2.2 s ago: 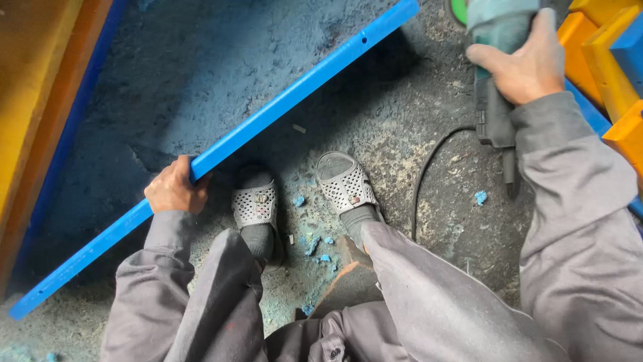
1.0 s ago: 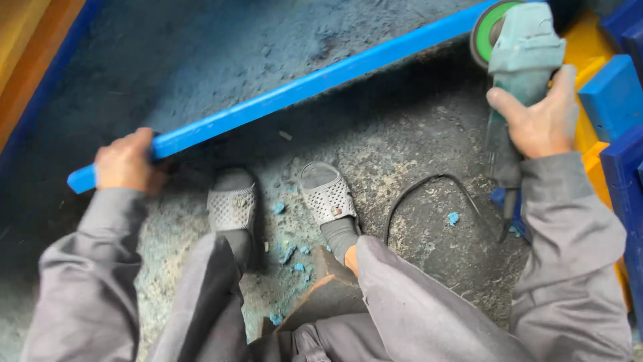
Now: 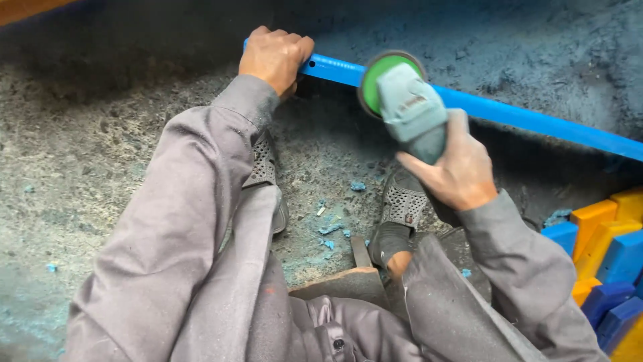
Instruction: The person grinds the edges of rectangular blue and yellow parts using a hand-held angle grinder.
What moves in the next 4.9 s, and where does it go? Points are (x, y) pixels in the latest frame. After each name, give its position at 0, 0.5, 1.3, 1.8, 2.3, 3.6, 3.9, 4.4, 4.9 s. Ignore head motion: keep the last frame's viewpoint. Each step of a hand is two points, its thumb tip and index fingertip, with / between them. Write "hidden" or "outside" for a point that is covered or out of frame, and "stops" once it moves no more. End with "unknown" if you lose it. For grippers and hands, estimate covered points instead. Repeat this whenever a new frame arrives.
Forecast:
angle grinder with green disc: (417, 126) (592, 189) (464, 149) (467, 166) (632, 197) (383, 140) (322, 121) (380, 145) (301, 104)
long blue plastic plank: (452, 101) (467, 105) (471, 109) (454, 109) (468, 107) (438, 125) (430, 124) (427, 130) (424, 123)
left hand: (291, 67)/(299, 58) (283, 81)/(289, 61) (290, 76)/(297, 64) (292, 68)/(301, 65) (284, 84)/(291, 63) (270, 77)/(274, 51) (274, 78)/(276, 50) (276, 80)/(277, 49) (280, 79)/(273, 48)
right hand: (401, 155)/(442, 122) (564, 197)/(608, 188) (442, 174)/(482, 149) (445, 189)/(484, 162) (604, 201)/(642, 190) (368, 167)/(394, 130) (316, 156)/(339, 113) (365, 175)/(394, 140) (298, 139)/(323, 97)

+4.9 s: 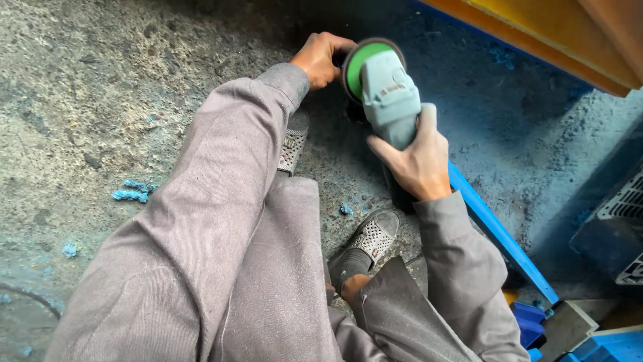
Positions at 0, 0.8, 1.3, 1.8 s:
angle grinder with green disc: (392, 113) (483, 250) hidden hidden
long blue plastic plank: (452, 176) (473, 185) (487, 201) (480, 210)
left hand: (352, 79)/(365, 51) (347, 71)/(365, 49) (373, 89)/(391, 72) (424, 176)/(453, 147)
right hand: (371, 139)/(412, 118) (464, 250)/(488, 252) unknown

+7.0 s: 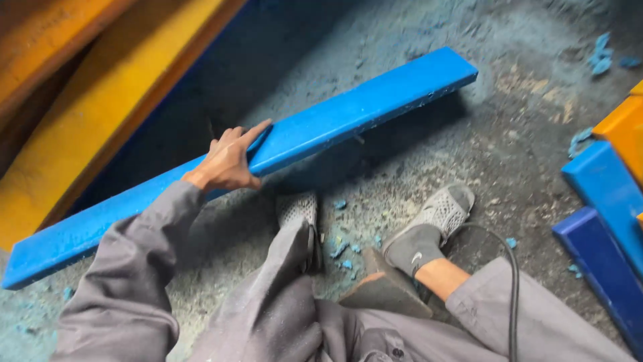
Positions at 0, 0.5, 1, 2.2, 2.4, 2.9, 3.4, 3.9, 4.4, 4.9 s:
angle grinder with green disc: hidden hidden hidden (483, 181) (488, 189) (487, 188) (477, 176) (474, 178) (487, 186) (497, 197)
long blue plastic plank: (256, 156) (250, 183) (259, 171) (328, 175) (326, 175) (326, 172) (327, 170) (326, 164) (337, 167) (353, 146)
left hand: (256, 185)/(267, 118) (243, 203)/(249, 176) (317, 158)/(305, 143) (300, 205)/(281, 196) (301, 206)/(281, 197) (298, 207)/(278, 198) (296, 208)/(273, 199) (295, 205)/(272, 199) (301, 206)/(280, 197) (314, 181)/(300, 168)

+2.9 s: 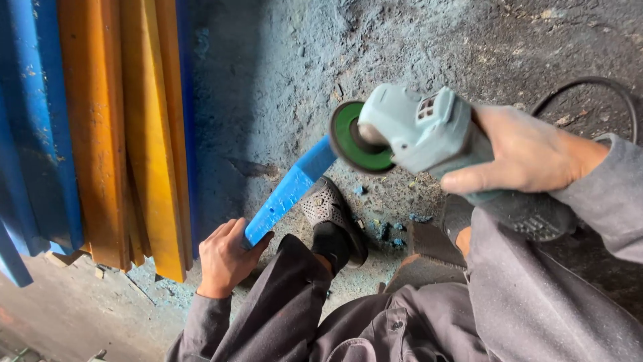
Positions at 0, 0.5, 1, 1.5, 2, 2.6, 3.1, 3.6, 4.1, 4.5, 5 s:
angle grinder with green disc: (452, 151) (454, 129) (448, 135) (462, 143) (494, 144) (535, 148) (331, 165) (432, 78) (338, 154) (416, 62) (326, 159)
long blue plastic plank: (291, 189) (289, 189) (284, 185) (299, 180) (312, 149) (290, 161) (297, 160) (285, 173) (289, 169) (287, 173) (285, 174)
left hand: (272, 234)/(247, 236) (267, 237)/(240, 241) (263, 236)/(237, 242) (273, 232)/(247, 235) (286, 200)/(264, 198) (323, 139)/(308, 122) (301, 168)/(289, 162) stops
right hand: (446, 188)/(434, 130) (432, 161)/(444, 115) (435, 165)/(431, 128) (459, 167)/(440, 127) (487, 164)/(474, 130) (511, 188)/(516, 129) (347, 195)/(352, 155) (428, 125)/(466, 65) (353, 183)/(361, 139) (414, 111)/(449, 53) (338, 188)/(345, 146)

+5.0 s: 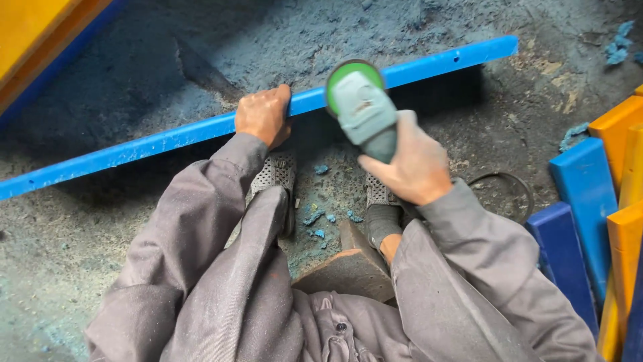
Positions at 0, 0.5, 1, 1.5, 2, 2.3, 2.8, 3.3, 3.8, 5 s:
angle grinder with green disc: (370, 123) (547, 94) (430, 113) (493, 106) (537, 101) (556, 101) (571, 106) (569, 103) (562, 103) (392, 125)
long blue plastic plank: (261, 114) (264, 115) (277, 112) (279, 110) (286, 107) (284, 108) (287, 106) (286, 108) (286, 108) (291, 113)
left hand: (287, 120)/(281, 103) (288, 122)/(284, 104) (296, 116)/(284, 104) (297, 118)/(283, 106) (296, 117)/(282, 102) (297, 118)/(285, 104) (300, 117)/(285, 104) (298, 118)/(283, 105) (297, 119)/(282, 105) (291, 122)/(285, 100)
right hand: (365, 157)/(400, 121) (512, 111)/(569, 98) (421, 148)/(460, 117) (463, 141)/(517, 117) (503, 130)/(556, 108) (521, 123)/(576, 108) (534, 123)/(595, 109) (536, 116)/(604, 87) (526, 119)/(592, 88) (387, 159)/(423, 125)

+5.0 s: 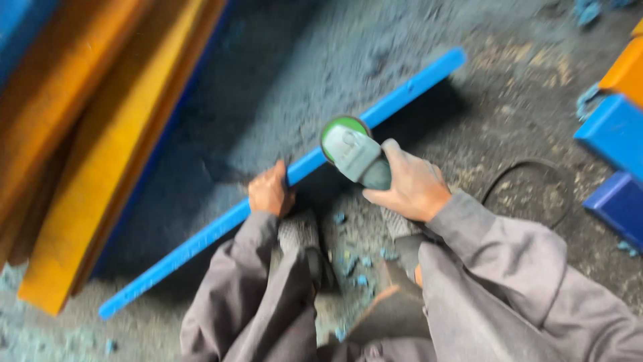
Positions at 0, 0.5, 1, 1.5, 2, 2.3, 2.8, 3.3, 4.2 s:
angle grinder with green disc: (362, 161) (537, 138) (556, 191) (572, 96) (394, 133) (309, 160) (296, 166) (511, 79) (305, 165)
long blue plastic plank: (291, 176) (280, 180) (343, 124) (338, 118) (330, 116) (307, 125) (307, 124) (321, 117) (329, 117)
left hand: (294, 183)/(282, 168) (277, 196)/(267, 182) (346, 126)/(345, 116) (269, 166)/(260, 152) (235, 162)/(234, 160) (238, 157)/(238, 159) (238, 158)/(237, 160) (238, 169)/(232, 165) (241, 174)/(236, 165)
right hand: (368, 190)/(390, 151) (507, 147)/(551, 124) (538, 187)/(568, 158) (542, 109)/(588, 83) (381, 152)/(410, 116) (310, 187)/(323, 151) (299, 193)/(307, 156) (488, 106)/(525, 67) (313, 193)/(324, 156)

